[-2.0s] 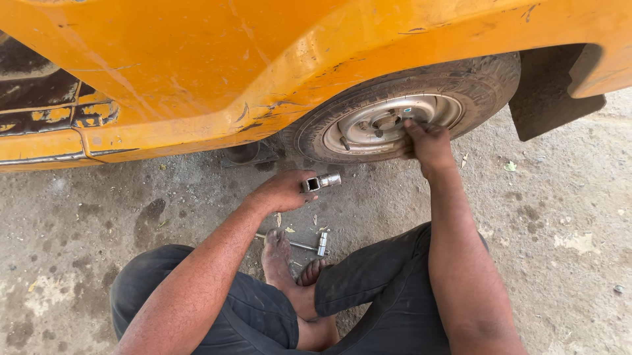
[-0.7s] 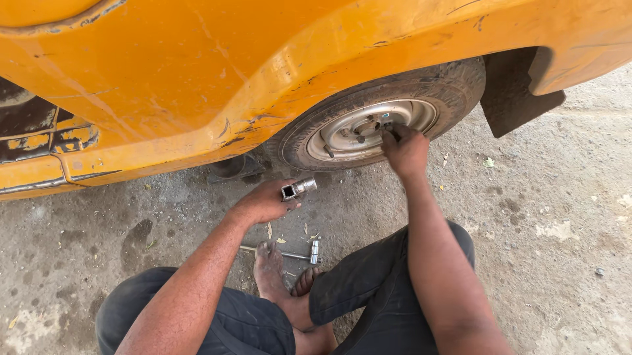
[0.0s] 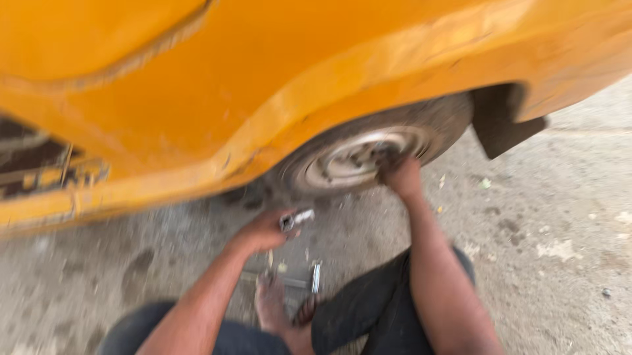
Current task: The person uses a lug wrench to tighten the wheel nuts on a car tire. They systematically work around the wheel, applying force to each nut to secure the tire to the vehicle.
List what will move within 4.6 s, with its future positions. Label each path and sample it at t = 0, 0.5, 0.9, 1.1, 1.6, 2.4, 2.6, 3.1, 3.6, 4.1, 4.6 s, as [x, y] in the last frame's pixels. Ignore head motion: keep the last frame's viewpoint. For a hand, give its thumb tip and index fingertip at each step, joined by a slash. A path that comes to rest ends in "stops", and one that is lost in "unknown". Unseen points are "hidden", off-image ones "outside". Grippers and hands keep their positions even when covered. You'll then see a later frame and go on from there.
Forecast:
long steel socket wrench: [291, 222] [285, 223] [280, 220] [282, 220] [278, 221] [279, 220] [284, 221] [286, 226] [279, 213] [289, 217] [293, 214]

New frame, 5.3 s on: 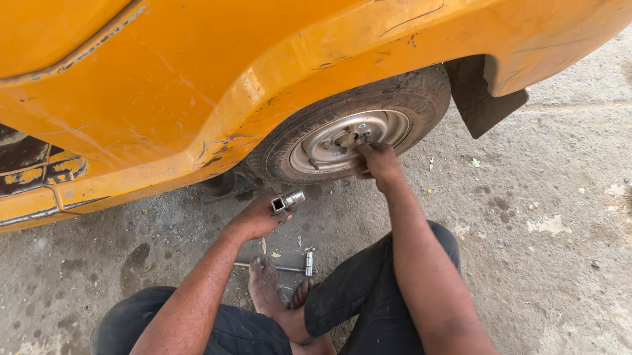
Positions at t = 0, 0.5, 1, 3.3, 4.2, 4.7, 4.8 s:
long steel socket wrench: [282, 203] [296, 196] [298, 196] [281, 212] [282, 192] [287, 188] [294, 196]
small metal lug nut: [364, 140] [372, 138] [375, 135] hidden hidden [272, 211] [272, 211]
left hand: [291, 218]/[291, 209] [296, 214]/[290, 208] [298, 215]/[295, 206] [268, 237]/[265, 223] [241, 223]/[238, 209] [236, 214]/[238, 206] [261, 226]/[262, 218]
right hand: [363, 139]/[362, 149] [370, 140]/[373, 137] [377, 134]/[371, 142] outside [340, 151]/[333, 159] [332, 152]/[338, 151] [326, 150]/[335, 150]

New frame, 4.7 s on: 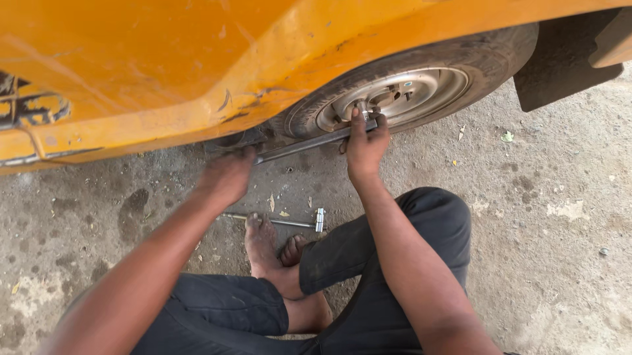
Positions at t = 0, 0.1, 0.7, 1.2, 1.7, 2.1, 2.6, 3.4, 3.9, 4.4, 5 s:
long steel socket wrench: [304, 146] [311, 155] [290, 147] [304, 140] [295, 128] [302, 130] [307, 157] [320, 153] [339, 141] [360, 142] [334, 155]
left hand: [245, 169]/[247, 160] [271, 183]/[272, 174] [246, 175]/[228, 159] [266, 166]/[252, 132] [267, 139]/[239, 108] [272, 156]/[259, 123] [265, 187]/[266, 176] [311, 122]/[283, 89] [314, 126]/[277, 88] [313, 124]/[273, 91] [279, 153]/[274, 151]
right hand: [361, 110]/[366, 109] [356, 107]/[365, 108] [373, 116]/[361, 121] [376, 120]/[361, 123] [374, 117]/[357, 121] [375, 109]/[359, 112] [357, 110]/[353, 115] [359, 107]/[354, 123] [389, 93]/[379, 103] [414, 94]/[405, 106] [381, 108]/[375, 123]

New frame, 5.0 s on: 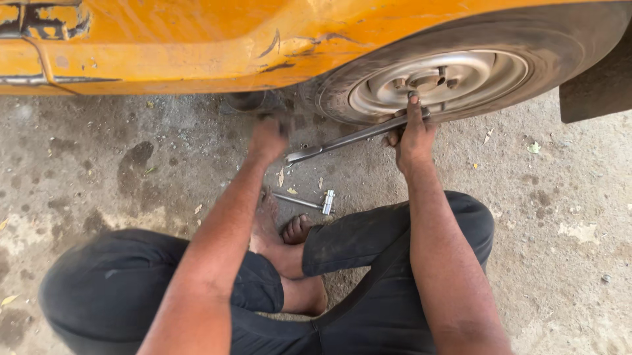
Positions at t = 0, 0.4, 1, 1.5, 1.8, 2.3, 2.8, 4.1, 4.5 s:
long steel socket wrench: [355, 137] [349, 139] [347, 138] [343, 127] [376, 120] [367, 135] [341, 125] [388, 124] [342, 131]
left hand: [296, 127]/[289, 124] [312, 146]/[312, 130] [325, 118]/[299, 78] [344, 79]/[332, 38] [334, 107]/[307, 60] [325, 132]/[291, 79] [309, 161]/[297, 135] [335, 154]/[327, 145] [306, 153]/[296, 147]
right hand: [415, 95]/[405, 109] [407, 97]/[394, 109] [401, 101]/[393, 108] [384, 98]/[378, 105] [430, 85]/[420, 88] [421, 102]/[414, 110] [388, 91]/[379, 101] [450, 85]/[437, 93] [390, 94]/[381, 103]

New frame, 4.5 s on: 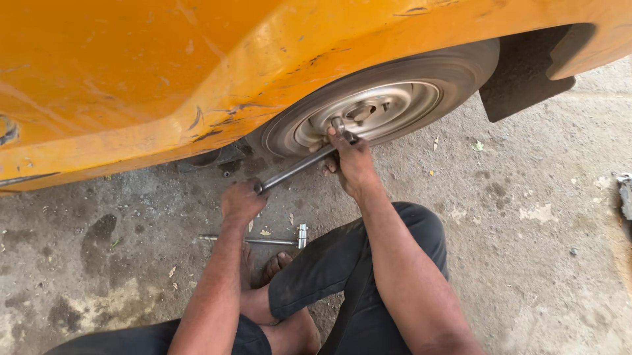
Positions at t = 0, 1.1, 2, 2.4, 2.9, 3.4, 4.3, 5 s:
long steel socket wrench: [301, 166] [347, 152] [312, 167] [339, 151] [301, 160] [310, 169] [294, 162] [297, 165]
left hand: [273, 193]/[263, 188] [300, 183]/[293, 179] [278, 193]/[268, 192] [292, 181]/[287, 179] [264, 185]/[259, 180] [274, 194]/[266, 195] [259, 185]/[251, 185] [262, 189]/[253, 185]
right hand: [334, 127]/[328, 136] [387, 111]/[377, 120] [347, 127]/[337, 138] [378, 106]/[370, 117] [333, 120]/[326, 129] [336, 130]/[334, 136] [326, 125]/[325, 127] [320, 129]/[324, 128]

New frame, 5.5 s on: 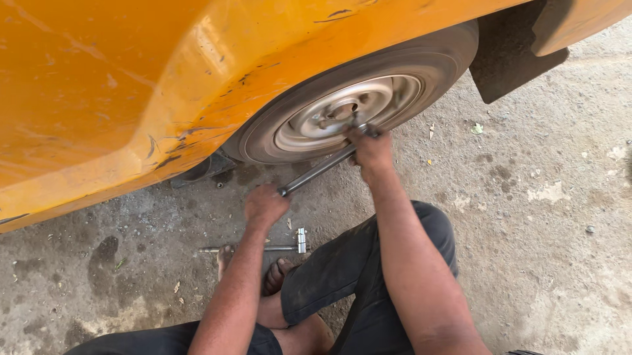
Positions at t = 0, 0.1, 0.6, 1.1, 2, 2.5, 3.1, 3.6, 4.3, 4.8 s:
long steel socket wrench: [324, 167] [312, 171] [283, 177] [288, 195] [309, 222] [309, 222] [309, 222] [309, 222] [297, 184] [291, 151]
left hand: [292, 194]/[283, 194] [279, 200]/[274, 199] [251, 205]/[243, 202] [262, 229]/[253, 220] [281, 182]/[282, 184] [281, 202]/[275, 199] [265, 180]/[274, 182] [266, 201]/[263, 199] [287, 201]/[273, 181] [277, 170]/[257, 161]
right hand: [346, 127]/[350, 128] [330, 135]/[335, 135] [307, 141]/[312, 146] [316, 118]/[316, 122] [315, 122]/[309, 128] [341, 191]/[345, 179] [303, 191]/[307, 185] [324, 188]/[340, 176] [350, 131]/[354, 141] [353, 100]/[357, 99]

